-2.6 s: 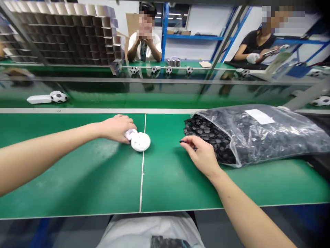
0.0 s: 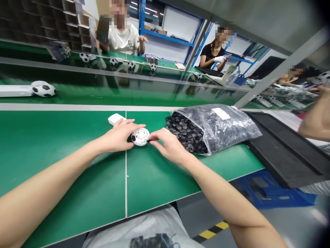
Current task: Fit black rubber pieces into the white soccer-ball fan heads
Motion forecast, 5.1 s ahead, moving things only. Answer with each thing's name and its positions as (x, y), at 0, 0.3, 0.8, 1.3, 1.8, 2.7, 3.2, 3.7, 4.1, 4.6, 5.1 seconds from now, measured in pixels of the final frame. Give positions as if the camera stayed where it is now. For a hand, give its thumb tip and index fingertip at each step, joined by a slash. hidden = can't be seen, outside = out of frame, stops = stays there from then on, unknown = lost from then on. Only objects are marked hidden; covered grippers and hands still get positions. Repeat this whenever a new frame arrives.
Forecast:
white soccer-ball handheld fan: (131, 132) (131, 131) (132, 132) (132, 131) (132, 131) (134, 130) (140, 130) stops
small black rubber piece: (148, 141) (142, 141) (150, 145) (149, 143) (144, 143) (141, 142) (137, 143) hidden hidden hidden hidden
small black rubber piece: hidden hidden hidden hidden hidden hidden hidden (159, 137) (150, 142) (145, 142) (143, 143)
left hand: (133, 142)/(145, 127) (141, 148)/(145, 127) (141, 147)/(145, 127) (142, 146)/(145, 127) (143, 147)/(145, 127) (145, 146)/(147, 130) (144, 148)/(150, 133) (141, 147)/(149, 131) (143, 147)/(149, 132) (147, 146)/(149, 134) (146, 146)/(148, 132)
right hand: (152, 142)/(148, 141) (148, 142)/(141, 144) (152, 144)/(151, 145) (151, 144)/(149, 144) (146, 143)/(145, 143) (170, 127)/(168, 128) (167, 133)/(167, 134) (161, 137)/(158, 137) (152, 143)/(151, 143) (147, 142)/(147, 142) (160, 132)/(161, 133)

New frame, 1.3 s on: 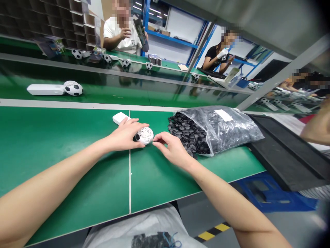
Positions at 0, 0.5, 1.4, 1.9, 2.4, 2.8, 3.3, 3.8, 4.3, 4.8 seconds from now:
white soccer-ball handheld fan: (136, 130) (136, 130) (139, 129) (145, 129) stops
small black rubber piece: (153, 142) (148, 142) (145, 141) (140, 142) hidden hidden hidden hidden hidden hidden
small black rubber piece: hidden hidden hidden hidden (162, 137) (154, 142) (149, 141) (146, 142) hidden hidden
small black rubber piece: hidden hidden hidden hidden hidden hidden hidden hidden (162, 134) (148, 136)
left hand: (145, 145)/(148, 127) (147, 146)/(149, 127) (149, 145)/(150, 129) (148, 147)/(154, 132) (145, 146)/(152, 131) (146, 146)/(152, 132) (150, 145)/(153, 133) (150, 145)/(151, 132) (142, 142)/(143, 127) (134, 139)/(142, 125)
right hand: (154, 143)/(153, 143) (150, 142)/(149, 142) (172, 127)/(171, 129) (169, 133)/(169, 134) (164, 137)/(161, 137) (156, 143)/(154, 143) (151, 141)/(151, 142) (163, 131)/(164, 133) (162, 135)/(162, 133) (150, 136)/(148, 136)

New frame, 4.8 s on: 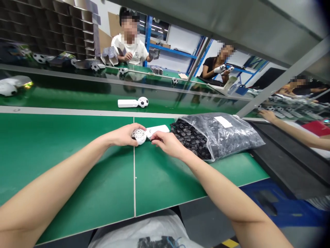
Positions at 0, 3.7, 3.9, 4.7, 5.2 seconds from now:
white soccer-ball handheld fan: (147, 134) (150, 99) stops
white soccer-ball handheld fan: (13, 85) hidden hidden (142, 140) (142, 139)
small black rubber piece: hidden hidden (179, 144) (159, 142) (153, 143)
right hand: (154, 141)/(151, 141) (178, 148)/(174, 147) (180, 145)/(177, 142) (159, 142)/(158, 142) (155, 145)/(159, 142)

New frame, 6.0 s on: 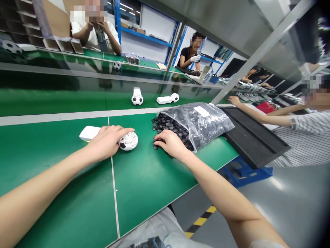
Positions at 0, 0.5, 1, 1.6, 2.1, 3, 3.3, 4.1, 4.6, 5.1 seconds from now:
white soccer-ball handheld fan: (114, 139) (114, 138) (116, 138) (117, 136) (119, 135) (125, 134) (126, 134) (126, 134) (128, 133) (123, 130)
small black rubber piece: (155, 143) (144, 142) (133, 147) (132, 144) (128, 146) hidden hidden hidden hidden hidden
small black rubber piece: hidden hidden hidden hidden hidden (145, 146) (136, 146) (129, 147) hidden hidden
left hand: (115, 142)/(133, 131) (127, 152)/(133, 133) (134, 153)/(135, 132) (133, 147)/(134, 132) (134, 150)/(133, 133) (128, 150)/(134, 135) (125, 151)/(135, 137) (128, 150)/(135, 139) (131, 148)/(134, 139) (121, 145)/(125, 132)
right hand: (156, 142)/(155, 142) (148, 144)/(144, 143) (136, 147)/(135, 147) (133, 145)/(137, 139) (156, 137)/(156, 137) (146, 146)/(143, 148) (136, 148)/(134, 146) (139, 137)/(141, 137) (154, 130)/(153, 129) (152, 130)/(151, 130)

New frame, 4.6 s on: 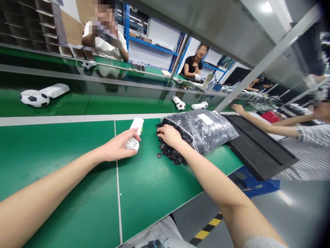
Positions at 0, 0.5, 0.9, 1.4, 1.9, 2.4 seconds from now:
small black rubber piece: hidden hidden hidden (156, 141) (130, 139) (128, 140)
left hand: (136, 151)/(140, 142) (127, 148)/(131, 135) (123, 148)/(129, 132) (121, 147)/(129, 130) (122, 147)/(130, 131) (129, 147)/(129, 131)
right hand: (159, 134)/(157, 133) (156, 134)/(155, 135) (155, 141)/(153, 140) (157, 141)/(155, 140) (133, 139)/(130, 139) (129, 142)/(130, 139)

